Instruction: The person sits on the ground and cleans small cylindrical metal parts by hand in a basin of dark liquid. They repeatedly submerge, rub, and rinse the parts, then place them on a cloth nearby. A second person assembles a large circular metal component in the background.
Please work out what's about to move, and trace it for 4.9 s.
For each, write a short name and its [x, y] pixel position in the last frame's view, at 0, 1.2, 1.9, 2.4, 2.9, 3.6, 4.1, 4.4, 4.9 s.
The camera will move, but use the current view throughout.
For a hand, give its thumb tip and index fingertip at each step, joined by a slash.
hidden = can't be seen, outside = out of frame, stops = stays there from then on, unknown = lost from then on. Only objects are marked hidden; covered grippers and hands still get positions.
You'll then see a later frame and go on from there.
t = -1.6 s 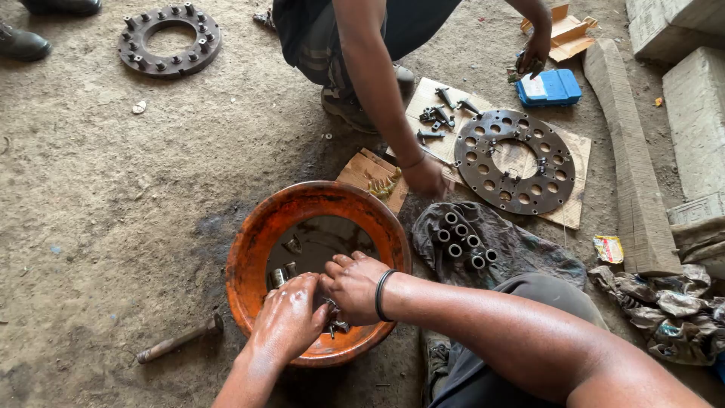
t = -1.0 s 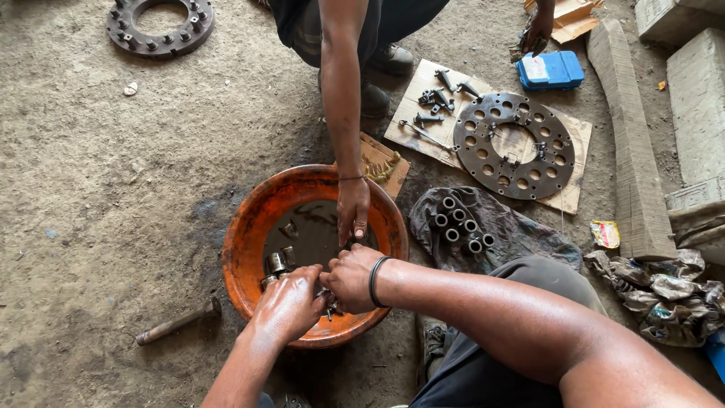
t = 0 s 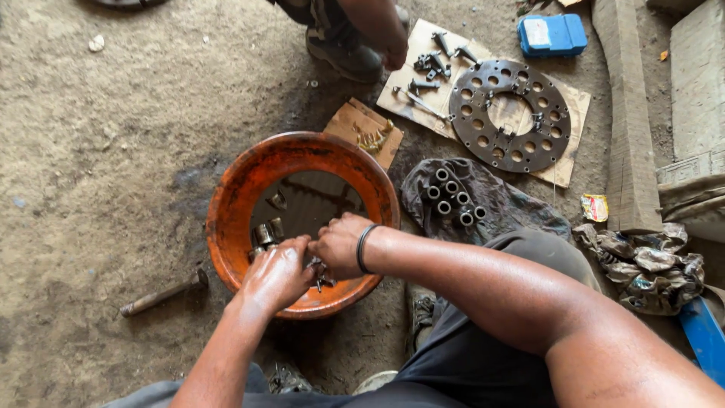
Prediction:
small cylindrical metal sleeve: hidden [282, 262] [299, 258] [292, 259] [291, 251] hidden hidden hidden [276, 223]
dark oil-soaked cleaning rag: [319, 271] [332, 276] [330, 265] [328, 271] [325, 265] [282, 216] [289, 211] [298, 209] [293, 218]
left hand: [317, 267]/[308, 245] [279, 267]/[269, 256] [294, 249]/[300, 255] [282, 238]/[295, 246] [285, 235]/[291, 242] [263, 217]/[279, 214] [276, 210]/[294, 209] [268, 215]/[284, 213] [265, 221]/[277, 221]
right hand: [331, 279]/[320, 254] [352, 263]/[355, 259] [350, 251]/[351, 243] [350, 245]/[350, 243] [334, 250]/[333, 249] [287, 224]/[288, 206] [290, 204]/[281, 209] [293, 218]/[306, 216] [288, 225]/[301, 224]

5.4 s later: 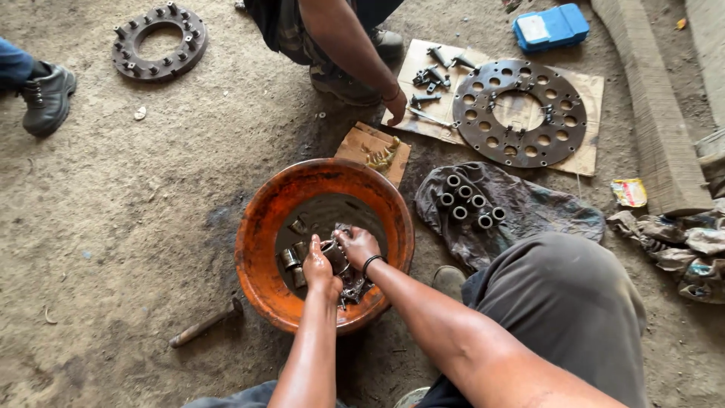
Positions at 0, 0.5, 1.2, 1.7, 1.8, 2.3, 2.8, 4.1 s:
small cylindrical metal sleeve: [330, 249] [319, 249] [314, 258] [323, 257] [323, 258] [338, 255] hidden [315, 266]
dark oil-soaked cleaning rag: [342, 240] [329, 235] [327, 249] [338, 236] [338, 236] [341, 240] [323, 245] [364, 252]
left hand: [312, 236]/[328, 239] [307, 242]/[322, 240] [290, 246]/[312, 251] [296, 246]/[324, 248] [303, 246]/[326, 250] [323, 243]/[334, 249] [311, 251]/[321, 248] [295, 251]/[313, 255]
right hand: [334, 230]/[340, 234] [324, 239]/[328, 237] [322, 252]/[335, 253] [332, 229]/[344, 231] [330, 235]/[345, 232] [338, 233]/[348, 232] [325, 248]/[338, 248] [366, 250]/[372, 239]

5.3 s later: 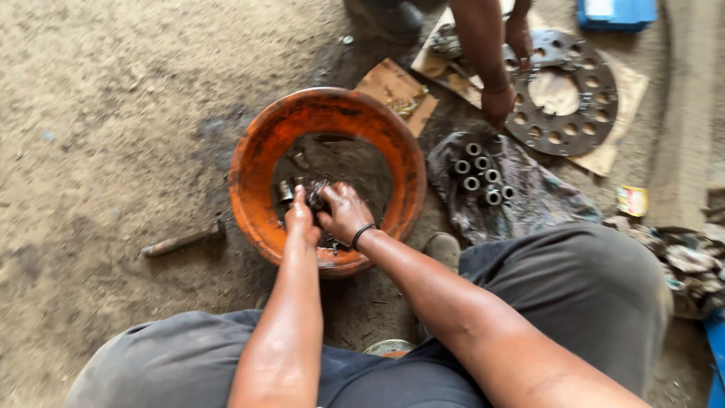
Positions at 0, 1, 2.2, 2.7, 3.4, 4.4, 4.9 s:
small cylindrical metal sleeve: [314, 199] [305, 191] [313, 211] [317, 204] [335, 193] [334, 198] [342, 193]
dark oil-soaked cleaning rag: [322, 190] [337, 176] [367, 199] [334, 206] [338, 212] [342, 211] [347, 219]
left hand: [298, 185]/[312, 190] [289, 171]/[303, 174] [293, 198]/[319, 206] [301, 191]/[319, 198] [326, 177]/[333, 184] [327, 184]/[330, 191] [332, 183]/[336, 179]
right hand: [322, 214]/[322, 194] [352, 152]/[348, 154] [375, 212]/[373, 205] [323, 194]/[326, 188] [342, 221]/[337, 199] [344, 218]/[339, 204] [341, 215]/[337, 205]

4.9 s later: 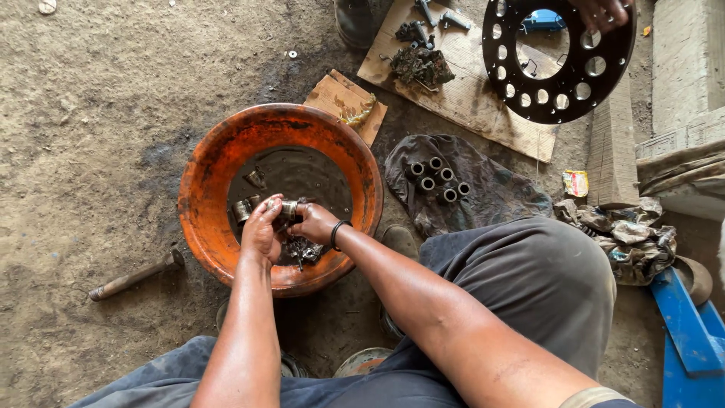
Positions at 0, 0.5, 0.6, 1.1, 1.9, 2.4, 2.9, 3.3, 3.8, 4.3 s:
small cylindrical metal sleeve: [289, 210] [287, 212] [289, 213] [285, 207] [280, 226] [290, 232] [294, 232] [298, 237] [285, 221] [286, 217]
dark oil-soaked cleaning rag: [297, 236] [296, 228] [299, 229] [301, 242] [327, 219] [322, 232] [319, 221] [322, 217] [312, 225] [303, 238]
left hand: [277, 200]/[280, 194] [283, 200]/[283, 207] [284, 200]/[285, 205] [278, 202]/[276, 190] [271, 216]/[276, 228] [294, 232]/[294, 232] [286, 225]/[290, 236] [296, 228]/[283, 235] [290, 216]/[280, 220] [271, 205]/[280, 207]
right hand: [290, 233]/[286, 221] [303, 237]/[291, 226] [302, 233]/[291, 226] [297, 219]/[292, 214] [337, 246]/[332, 231] [338, 236]/[338, 235] [337, 215]/[335, 207] [339, 214]/[340, 207] [303, 202]/[300, 199] [293, 230]/[284, 217]

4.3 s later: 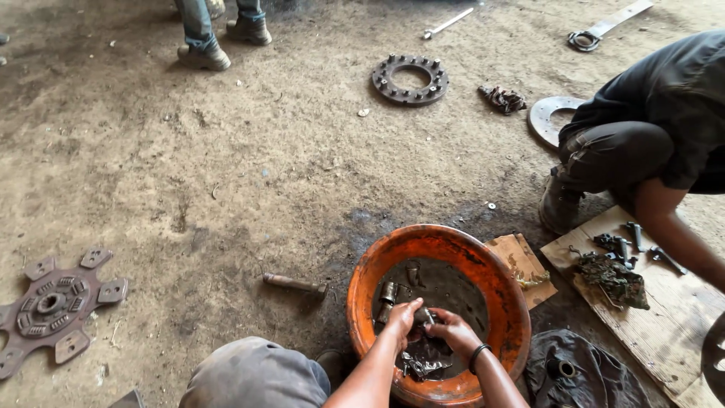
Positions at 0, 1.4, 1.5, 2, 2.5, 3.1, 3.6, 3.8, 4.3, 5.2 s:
small cylindrical metal sleeve: [424, 316] [421, 348] [418, 343] [410, 346] [407, 340] [403, 331] [411, 308] [420, 317] [424, 303] [436, 293]
dark oil-soaked cleaning rag: [429, 341] [447, 356] [446, 354] [455, 346] [441, 348] [435, 342] [429, 321] [434, 333] [432, 322] [439, 313]
left hand: [420, 299]/[423, 306] [422, 332]/[418, 333] [420, 330]/[421, 336] [412, 330]/[407, 344] [409, 331]/[406, 336] [405, 311]/[404, 324] [412, 295]/[416, 302] [424, 296]/[422, 302] [431, 288]/[430, 290] [445, 293]/[442, 285]
right hand: [428, 328]/[425, 314] [458, 354]/[456, 356] [462, 339]/[468, 341] [472, 355]/[476, 344] [452, 358]/[450, 352] [442, 328]/[442, 332] [420, 339]/[428, 312] [432, 353]/[433, 324] [424, 321]/[422, 315] [431, 318]/[432, 316]

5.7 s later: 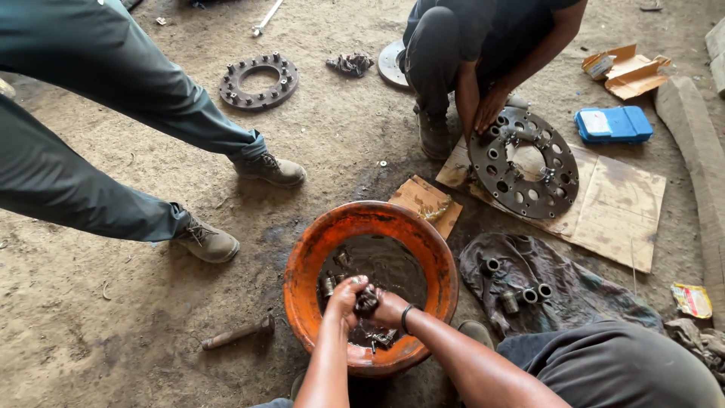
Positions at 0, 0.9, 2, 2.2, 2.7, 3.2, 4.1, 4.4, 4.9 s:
small cylindrical metal sleeve: [360, 291] [360, 281] [354, 289] [359, 296] [375, 306] [359, 300] [396, 279] [378, 287] [374, 290]
dark oil-soaked cleaning rag: [368, 303] [371, 295] [386, 294] [401, 282] [408, 317] [401, 331] [403, 295] [385, 308] [383, 297]
left hand: [364, 277]/[365, 276] [363, 270]/[358, 268] [359, 282]/[353, 283] [366, 288]/[356, 292] [373, 307]/[373, 301] [367, 303]/[361, 293] [391, 277]/[401, 278] [373, 285]/[378, 292] [367, 277]/[376, 287]
right hand: [364, 319]/[365, 308] [365, 302]/[362, 297] [385, 299]/[382, 301] [398, 298]/[403, 300] [417, 322]/[418, 313] [416, 317]/[417, 316] [391, 262]/[392, 271] [374, 285]/[379, 284] [373, 282]/[382, 286]

